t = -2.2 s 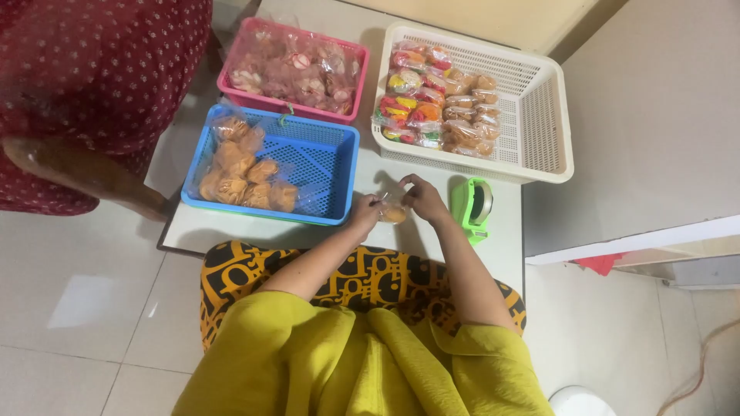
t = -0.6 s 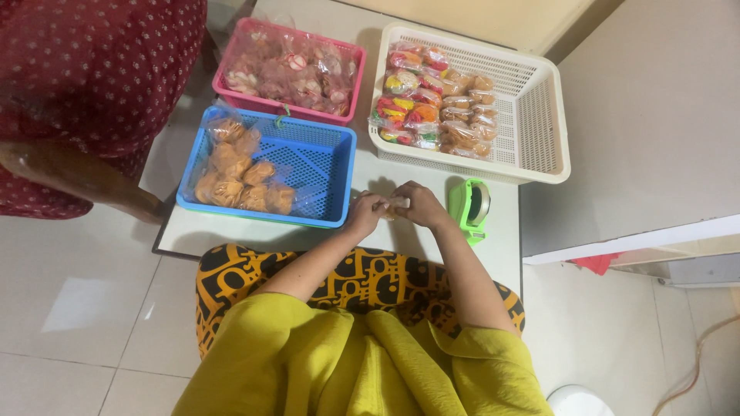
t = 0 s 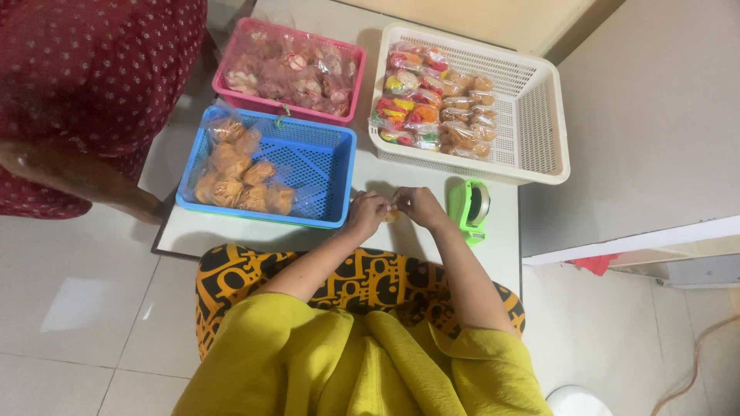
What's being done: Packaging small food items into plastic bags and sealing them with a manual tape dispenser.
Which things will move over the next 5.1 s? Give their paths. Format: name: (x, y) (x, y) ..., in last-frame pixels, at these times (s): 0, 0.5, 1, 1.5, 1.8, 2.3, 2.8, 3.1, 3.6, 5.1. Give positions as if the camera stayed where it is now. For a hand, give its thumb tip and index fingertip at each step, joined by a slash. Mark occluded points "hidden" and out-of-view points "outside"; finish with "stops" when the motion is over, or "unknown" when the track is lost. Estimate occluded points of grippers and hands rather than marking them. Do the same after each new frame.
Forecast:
right hand: (394, 207)/(392, 202) (404, 195)/(405, 184) (402, 201)/(403, 193) (400, 193)/(401, 188) (395, 197)/(398, 192) (393, 198)/(394, 197) (387, 211)/(387, 203) stops

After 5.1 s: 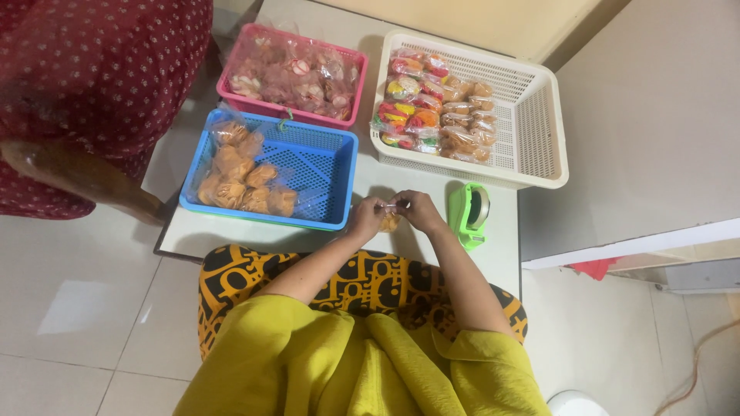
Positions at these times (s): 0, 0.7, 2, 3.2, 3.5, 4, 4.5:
brown pastry in clear plastic bag: (388, 220) (389, 220) (384, 203) (396, 192) (395, 192) (395, 196) (390, 192)
left hand: (387, 210)/(387, 208) (387, 209)/(385, 206) (390, 202)/(389, 199) (401, 203)/(402, 190) (404, 205)/(405, 190) (401, 208)/(402, 192) (393, 203)/(395, 188)
right hand: (389, 210)/(390, 204) (391, 207)/(391, 205) (396, 200)/(397, 202) (400, 201)/(411, 178) (399, 200)/(412, 178) (405, 198)/(412, 179) (487, 191)/(493, 183)

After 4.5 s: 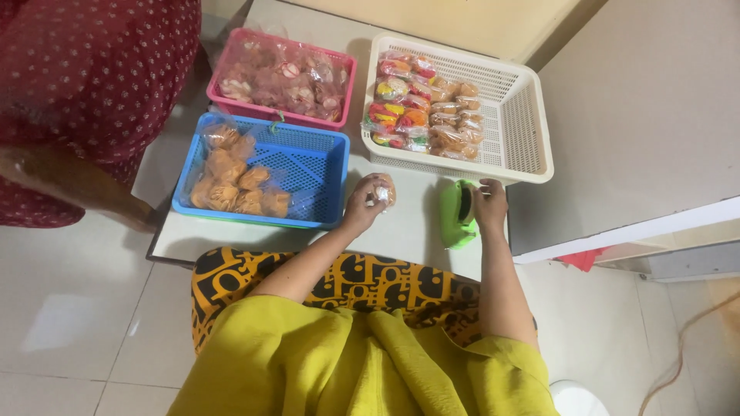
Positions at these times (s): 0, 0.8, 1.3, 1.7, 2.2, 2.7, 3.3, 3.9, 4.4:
brown pastry in clear plastic bag: (383, 192) (384, 195) (387, 198) (389, 199) (388, 200) (395, 208) (388, 203) (392, 199) (406, 194)
left hand: (386, 202)/(388, 187) (387, 206)/(389, 191) (388, 209)/(392, 193) (389, 210)/(393, 195) (388, 210)/(392, 195) (395, 219)/(405, 203) (391, 220)/(404, 201) (392, 217)/(405, 199) (404, 198)/(407, 167)
right hand: (476, 188)/(483, 181) (469, 225)/(471, 225) (471, 233)/(475, 233) (467, 238)/(471, 239) (457, 256)/(456, 253) (406, 216)/(406, 184) (393, 213)/(405, 171) (396, 208)/(419, 179) (410, 194)/(415, 179)

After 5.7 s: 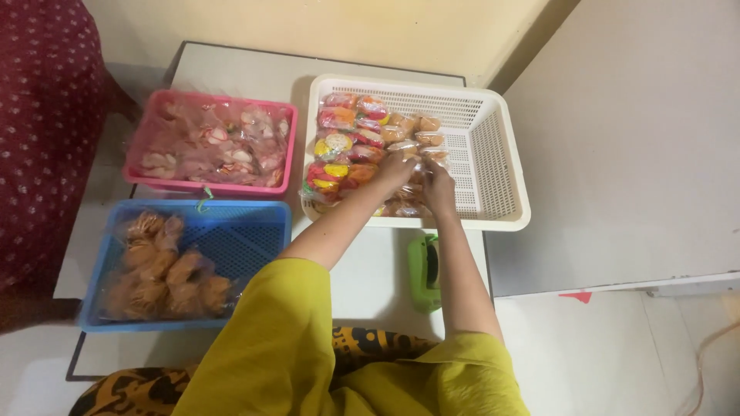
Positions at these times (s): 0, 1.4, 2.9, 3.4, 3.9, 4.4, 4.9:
brown pastry in clear plastic bag: (417, 173) (446, 139) stops
brown pastry in clear plastic bag: (215, 294) (215, 294) (191, 328) (309, 310) (366, 284) (377, 278) (379, 267)
left hand: (422, 161)/(409, 159) (319, 220)/(324, 211) (334, 194)/(332, 193) (387, 224)/(387, 222) (390, 235)/(392, 230) (379, 237)/(379, 228) (379, 232)/(380, 231)
right hand: (423, 172)/(423, 158) (391, 186)/(390, 174) (369, 220)/(367, 200) (383, 232)/(388, 215) (397, 236)/(397, 233) (403, 230)/(404, 230) (406, 232)/(408, 233)

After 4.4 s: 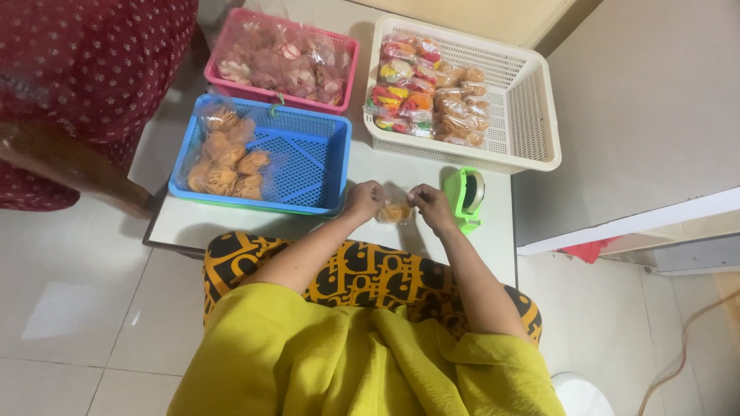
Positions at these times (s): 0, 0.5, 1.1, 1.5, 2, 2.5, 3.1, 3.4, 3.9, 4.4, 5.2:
left hand: (383, 203)/(383, 195) (383, 198)/(384, 198) (377, 212)/(378, 212) (377, 212)/(375, 212) (385, 208)/(382, 203) (387, 210)/(385, 203) (382, 208)/(381, 198) (385, 208)/(386, 203) (393, 209)/(393, 208) (388, 213)/(389, 212) (388, 203)/(391, 206)
right hand: (407, 196)/(409, 196) (410, 198)/(412, 199) (409, 214)/(408, 213) (408, 216)/(405, 217) (418, 200)/(416, 200) (417, 192)/(416, 186) (410, 191)/(401, 187) (410, 197)/(402, 194) (410, 204)/(409, 202) (407, 210)/(400, 197) (397, 216)/(395, 195)

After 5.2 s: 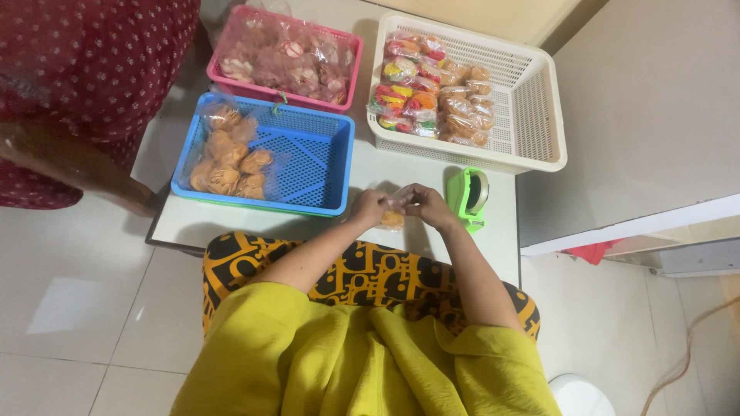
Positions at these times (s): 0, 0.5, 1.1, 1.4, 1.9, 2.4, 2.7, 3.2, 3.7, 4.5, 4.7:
brown pastry in clear plastic bag: (392, 216) (390, 216) (386, 213) (386, 213) (387, 213) (387, 213) (387, 210) (386, 212) (386, 211) (389, 198) (388, 202)
left hand: (390, 202)/(394, 205) (393, 201)/(391, 195) (389, 198)/(386, 196) (389, 197)/(387, 195) (387, 197)/(385, 183) (387, 208)/(388, 188) (386, 205)/(386, 196) stops
right hand: (399, 215)/(398, 195) (394, 210)/(397, 195) (390, 203)/(392, 196) (387, 206)/(390, 196) (389, 208)/(390, 198) (390, 205)/(392, 201) (392, 203)/(394, 200) (389, 206)/(392, 202) (391, 205)/(392, 200) (397, 197)/(395, 192) (397, 203)/(394, 198)

